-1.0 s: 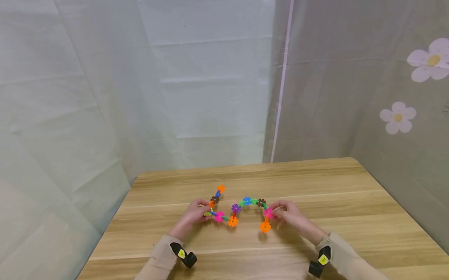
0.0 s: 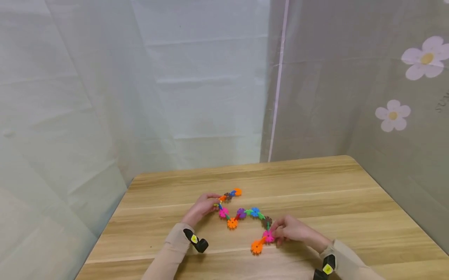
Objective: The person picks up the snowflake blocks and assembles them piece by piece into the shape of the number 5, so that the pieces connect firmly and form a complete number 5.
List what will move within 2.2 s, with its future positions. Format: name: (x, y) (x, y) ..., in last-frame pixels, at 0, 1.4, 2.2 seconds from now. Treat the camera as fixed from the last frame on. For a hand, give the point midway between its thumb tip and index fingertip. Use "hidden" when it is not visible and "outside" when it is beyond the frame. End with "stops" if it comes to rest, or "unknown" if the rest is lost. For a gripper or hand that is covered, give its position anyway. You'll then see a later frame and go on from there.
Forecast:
pink snowflake block: (269, 236) (250, 246) (250, 245)
orange snowflake block: (263, 241) (242, 246) (241, 245)
orange snowflake block: (257, 247) (234, 247) (234, 246)
left hand: (213, 201) (217, 191) (217, 189)
right hand: (264, 236) (246, 253) (246, 253)

